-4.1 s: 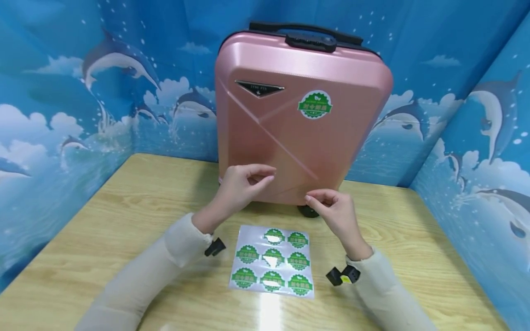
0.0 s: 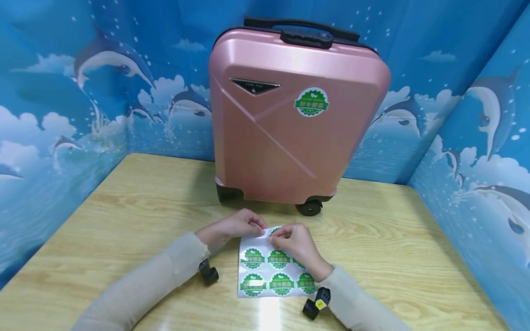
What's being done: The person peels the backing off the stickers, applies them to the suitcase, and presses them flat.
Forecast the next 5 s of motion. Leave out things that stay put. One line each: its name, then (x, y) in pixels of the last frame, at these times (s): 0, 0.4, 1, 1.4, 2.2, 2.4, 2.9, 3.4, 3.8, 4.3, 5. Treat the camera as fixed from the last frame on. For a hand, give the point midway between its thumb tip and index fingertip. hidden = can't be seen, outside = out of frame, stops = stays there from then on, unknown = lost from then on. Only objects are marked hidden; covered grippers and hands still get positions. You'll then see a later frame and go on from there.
round green sticker: (275, 234) (277, 233) (277, 233) (278, 233) (278, 233) (279, 233) (279, 232) (277, 230) (278, 230) (280, 232) (286, 230)
right hand: (270, 241) (271, 241) (271, 241) (272, 241) (272, 241) (273, 241) (275, 239) (276, 236) (278, 235) (284, 234) (294, 232)

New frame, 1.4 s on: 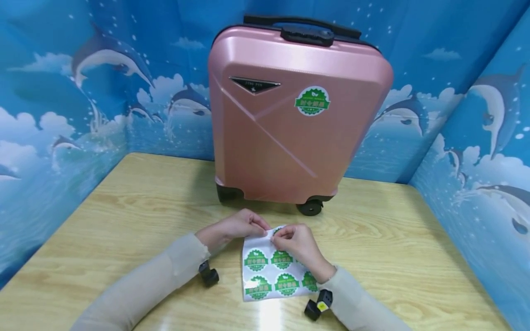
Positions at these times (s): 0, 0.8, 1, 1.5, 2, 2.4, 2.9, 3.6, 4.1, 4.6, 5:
sheet of green stickers: (281, 261) (283, 260) (282, 260) (280, 259) (279, 257) (279, 256) (277, 257) (274, 255) stops
round green sticker: (278, 234) (279, 233) (279, 233) (279, 232) (278, 231) (278, 230) (280, 233) (286, 230) (288, 230) (288, 229) (287, 225)
left hand: (267, 234) (267, 234) (267, 234) (264, 230) (263, 229) (262, 228) (261, 228) (261, 224) (259, 225) (257, 222) (259, 215)
right hand: (272, 241) (272, 241) (274, 241) (275, 239) (276, 236) (279, 235) (285, 234) (294, 232) (300, 233) (300, 232) (298, 228)

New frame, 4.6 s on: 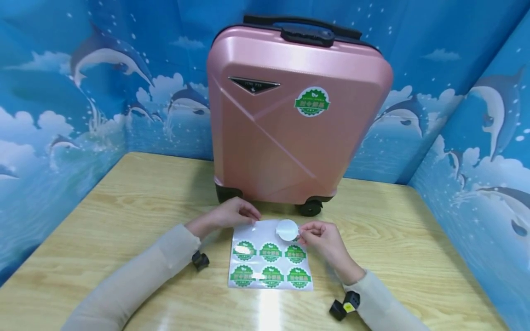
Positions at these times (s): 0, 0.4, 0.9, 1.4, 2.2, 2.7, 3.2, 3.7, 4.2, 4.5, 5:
round green sticker: (287, 230) (286, 225) (285, 220) (283, 216) (282, 209) (285, 206) (285, 208) (280, 203) (278, 198) (280, 196) (287, 186)
left hand: (256, 222) (258, 215) (267, 216) (278, 216) (281, 208) (281, 209) (277, 208) (271, 200) (269, 194) (271, 192) (275, 183)
right hand: (299, 232) (297, 229) (295, 223) (292, 218) (283, 213) (281, 214) (282, 214) (294, 209) (292, 203) (292, 201) (299, 191)

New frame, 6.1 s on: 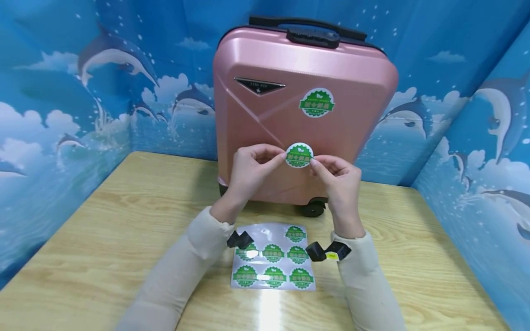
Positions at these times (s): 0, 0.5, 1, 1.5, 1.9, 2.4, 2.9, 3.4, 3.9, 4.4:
round green sticker: (299, 155) (305, 141) (307, 136) (308, 133) stops
left hand: (285, 155) (291, 140) (294, 136) (295, 133) (295, 133) (295, 131) stops
right hand: (311, 159) (318, 145) (319, 139) (320, 137) stops

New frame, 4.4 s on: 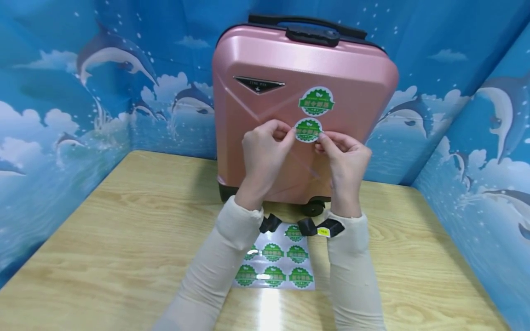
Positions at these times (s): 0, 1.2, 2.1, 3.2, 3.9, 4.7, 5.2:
left hand: (292, 129) (292, 129) (300, 127) (316, 126) (321, 129) (308, 141) (290, 154)
right hand: (320, 132) (321, 132) (321, 132) (321, 133) (325, 145) (320, 185) (307, 208)

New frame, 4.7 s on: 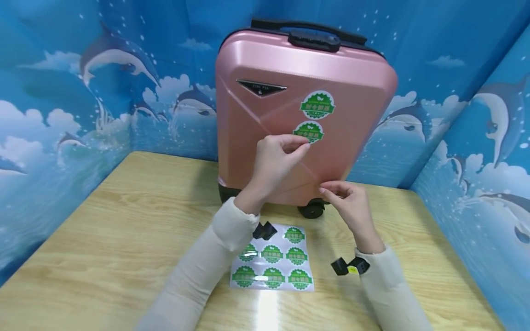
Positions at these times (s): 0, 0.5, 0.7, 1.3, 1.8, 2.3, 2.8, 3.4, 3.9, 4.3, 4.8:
left hand: (309, 143) (291, 156) (286, 165) (285, 193) (286, 213) (284, 226) (280, 228) (282, 231) stops
right hand: (320, 187) (307, 210) (305, 213) (305, 228) (304, 230) (303, 232) (303, 234) (303, 234) (297, 236) (294, 238) (291, 242)

